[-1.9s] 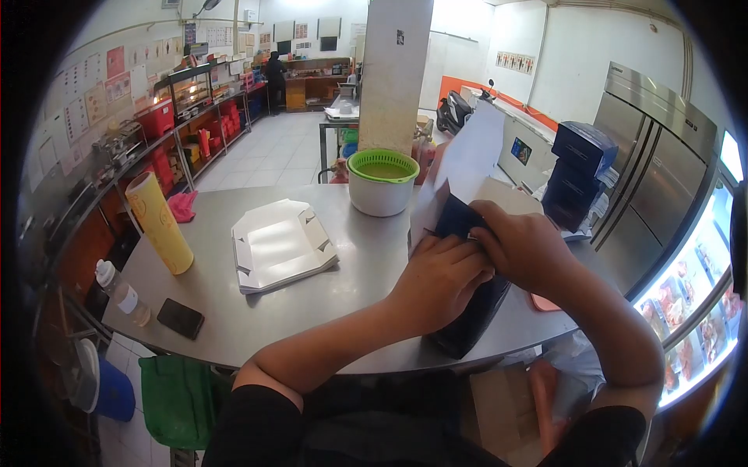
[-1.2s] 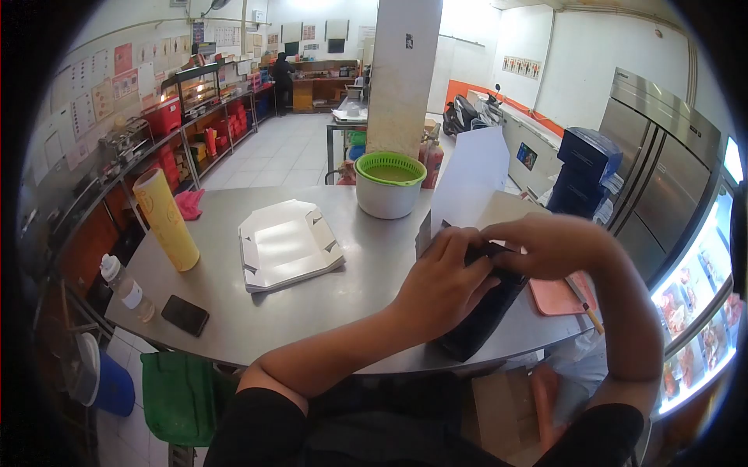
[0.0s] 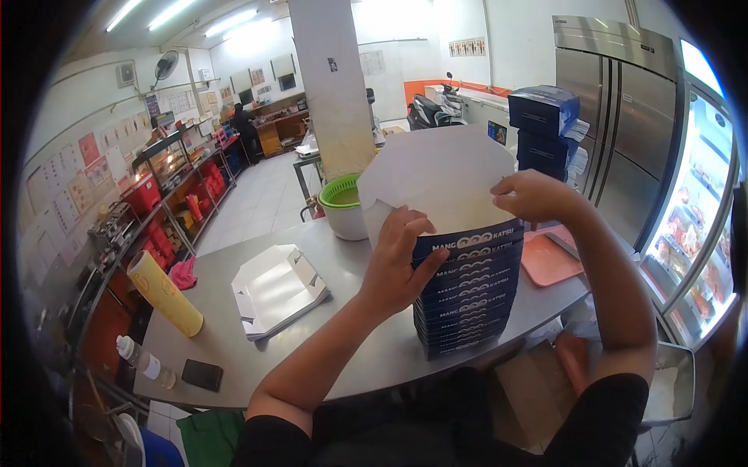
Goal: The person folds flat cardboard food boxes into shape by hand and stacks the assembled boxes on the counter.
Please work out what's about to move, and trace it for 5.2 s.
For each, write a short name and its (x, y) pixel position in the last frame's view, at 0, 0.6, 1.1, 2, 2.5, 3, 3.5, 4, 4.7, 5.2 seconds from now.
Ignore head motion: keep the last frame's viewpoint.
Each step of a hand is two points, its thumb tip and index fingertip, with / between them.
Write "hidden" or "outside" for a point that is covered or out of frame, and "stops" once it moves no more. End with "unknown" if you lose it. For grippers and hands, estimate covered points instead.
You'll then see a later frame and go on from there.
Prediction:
stack of nested blue food boxes: (465, 298) (467, 298) (452, 292) (452, 292) (449, 288) (464, 257) (479, 251) stops
blue cardboard food box: (458, 219) (455, 220) (443, 218) (437, 218) (444, 220) (466, 198) (484, 188) (478, 186) stops
blue cardboard food box: (278, 288) (278, 288) (278, 288) (278, 288) (278, 288) (278, 288) (274, 288) (272, 286) (267, 251) (256, 231)
left hand: (445, 252)/(425, 232) (433, 258)/(425, 228) (344, 286)/(333, 268) (323, 293)/(321, 283) (321, 294)/(320, 287) (318, 292)/(317, 285) (314, 288)/(312, 279) (308, 283)/(304, 275) (289, 270)/(270, 255) (229, 237)/(235, 218)
right hand: (500, 199)/(502, 203) (492, 189)/(496, 189) (448, 242)/(452, 213) (385, 391)/(373, 380) (403, 374)/(410, 335) (437, 345)/(454, 309) (460, 328)/(478, 296) (433, 339)/(441, 318) (289, 313)/(290, 276) (299, 265)/(270, 244)

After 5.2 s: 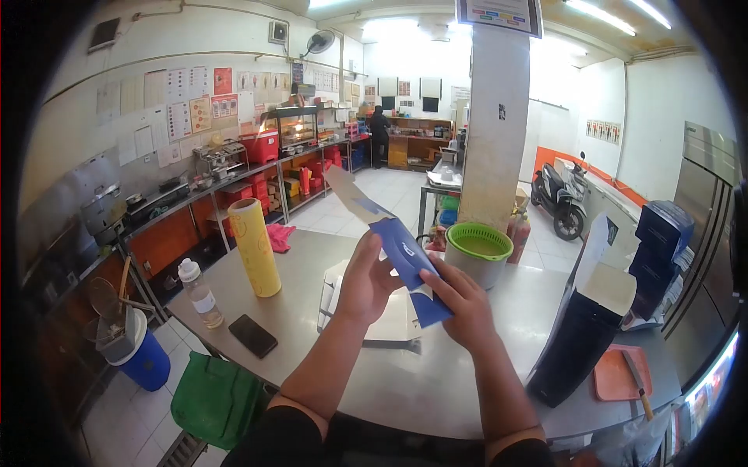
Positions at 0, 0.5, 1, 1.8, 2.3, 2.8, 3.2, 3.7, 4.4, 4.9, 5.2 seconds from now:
blue cardboard food box: (395, 243) (422, 257) (432, 263) (436, 233) (473, 271) (460, 259) (478, 253) (482, 254) (482, 251) (450, 234) (423, 225)
left hand: (387, 243)/(393, 225) (434, 283)/(438, 259) (431, 270)/(433, 246) (452, 268)/(449, 242) (452, 323)/(451, 304) (439, 282)/(441, 247) (455, 287)/(468, 281) (459, 288)/(469, 285) (465, 293)/(476, 292) (399, 245)/(388, 214) (413, 262)/(349, 213)
right hand: (435, 298)/(423, 269) (501, 317)/(492, 277) (452, 316)/(455, 287) (447, 301)/(468, 280) (486, 266)/(494, 244) (512, 251)/(507, 244) (497, 260)/(497, 259) (502, 259)/(502, 265) (490, 266)/(493, 268) (526, 263)/(499, 271) (510, 283)/(484, 268)

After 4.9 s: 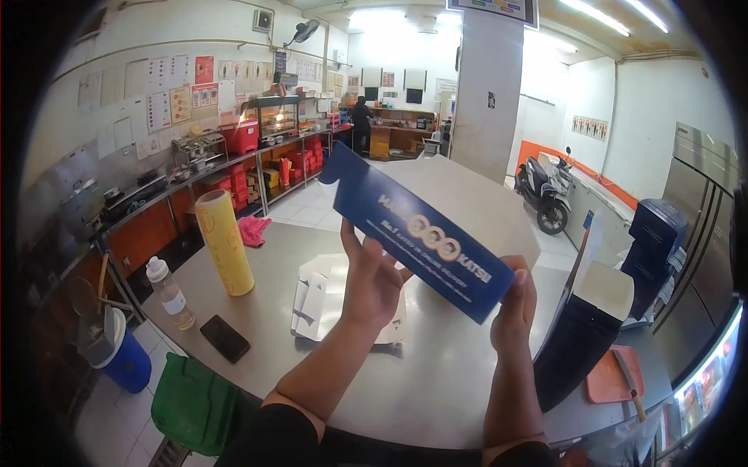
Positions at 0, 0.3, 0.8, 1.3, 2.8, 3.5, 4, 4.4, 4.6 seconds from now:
blue cardboard food box: (435, 230) (400, 221) (451, 264) (491, 314) (462, 225) (481, 288) (464, 317) (462, 303) (465, 308)
left hand: (376, 244)/(364, 208) (393, 266)/(319, 206) (451, 326)/(429, 224) (456, 370)/(499, 318) (449, 293)/(449, 259) (442, 346)/(480, 328) (426, 388)/(465, 343) (432, 372)/(463, 329) (433, 379)/(464, 342)
right hand: (526, 268)/(493, 275) (510, 293)/(475, 271) (498, 348)/(487, 322) (575, 313)/(510, 243) (481, 283)/(487, 294) (514, 283)/(500, 284) (486, 300)/(490, 301) (473, 301)/(486, 309) (481, 312)/(490, 325)

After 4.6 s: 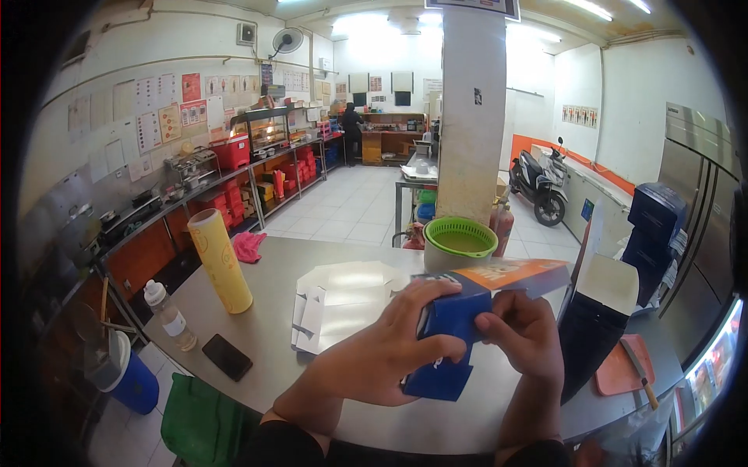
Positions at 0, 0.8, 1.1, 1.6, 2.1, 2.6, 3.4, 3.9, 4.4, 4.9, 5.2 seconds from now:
stack of nested blue food boxes: (589, 341) (589, 341) (589, 341) (594, 360) (599, 377) (593, 372) (588, 367) stops
blue cardboard food box: (605, 284) (605, 284) (605, 284) (613, 287) (620, 291) (610, 308) hidden hidden hidden hidden hidden
blue cardboard food box: (460, 318) (476, 274) (471, 262) (646, 305) (645, 245) (613, 270) (604, 273) (599, 271) (606, 264) (602, 269) (604, 273)
left hand: (432, 391)/(461, 354) (453, 349)/(472, 330) (458, 355)/(461, 350) (507, 450)/(485, 449) (620, 364)/(645, 315) (621, 339)/(634, 319) (610, 322)/(612, 314) (607, 317)/(609, 316) (602, 317)/(608, 310) (602, 318)/(603, 312) (604, 324)/(595, 309)
right hand: (478, 321)/(488, 332) (471, 325)/(479, 291) (412, 380)/(481, 289) (572, 448)/(639, 382) (642, 248)/(645, 219) (601, 287)/(615, 264) (610, 291)/(606, 273) (607, 286)/(604, 267) (604, 275)/(613, 268) (606, 290)/(613, 271) (610, 301)/(611, 272)

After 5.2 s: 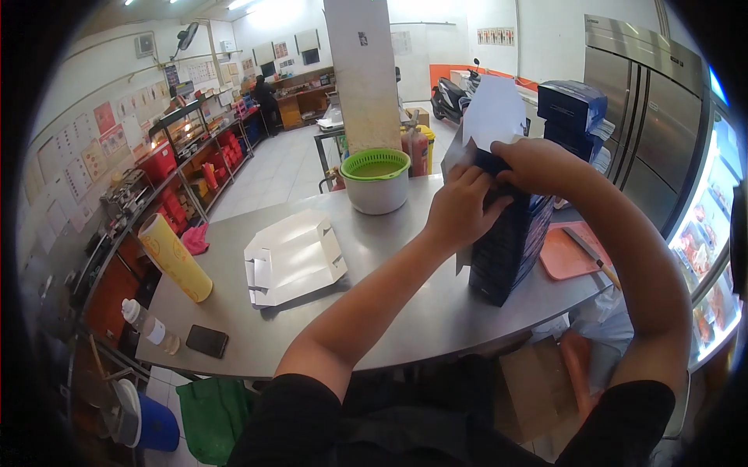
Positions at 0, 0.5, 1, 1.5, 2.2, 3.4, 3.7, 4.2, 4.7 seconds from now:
stack of nested blue food boxes: (510, 249) (511, 249) (516, 249) (503, 244) (468, 262) (458, 252) stops
blue cardboard food box: (497, 158) (499, 157) (505, 161) (495, 154) (464, 172) stops
blue cardboard food box: (293, 257) (293, 257) (293, 257) (293, 257) (293, 257) (293, 257) (293, 256) (273, 227) (251, 240)
left hand: (505, 200)/(492, 188) (494, 197)/(491, 180) (476, 195)/(488, 187) (449, 174)/(456, 171) (420, 181)/(422, 189) (346, 234)/(334, 221) (345, 274)/(340, 254) (297, 241)/(278, 225) (208, 247)/(232, 226)
right hand: (505, 179)/(501, 154) (496, 174)/(494, 158) (499, 186)/(496, 176) (529, 150)/(528, 152) (512, 157)/(509, 174) (409, 247)/(412, 224) (331, 334)/(328, 322) (294, 256)/(303, 235) (285, 259)/(255, 252)

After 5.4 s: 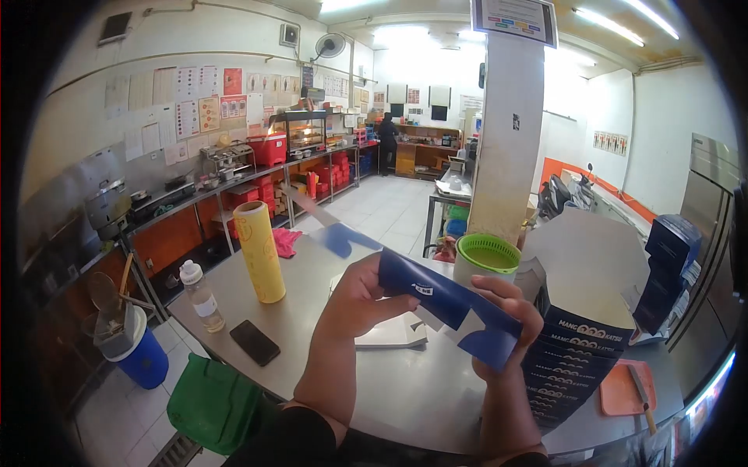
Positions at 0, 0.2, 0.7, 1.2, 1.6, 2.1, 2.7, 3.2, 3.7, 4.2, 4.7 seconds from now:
blue cardboard food box: (421, 284) (409, 276) (441, 264) (435, 268) (432, 271) (434, 267) (436, 268) (462, 253) (538, 285) (557, 284) (484, 274)
left hand: (415, 301)/(414, 274) (406, 296)/(405, 266) (423, 290)/(424, 265) (422, 293)/(420, 260) (420, 292)/(415, 258) (427, 291)/(418, 263) (430, 296)/(422, 268) (460, 313)/(465, 271) (468, 376)/(475, 364) (458, 327)/(450, 298) (457, 311)/(459, 302)
right hand: (466, 327)/(509, 299) (457, 338)/(475, 308) (502, 321)/(481, 292) (450, 351)/(448, 322) (445, 353)/(444, 325) (445, 348)/(447, 317) (444, 348)/(449, 315) (451, 324)/(498, 289) (508, 307)/(520, 267) (559, 311)/(568, 282) (555, 308)/(569, 288)

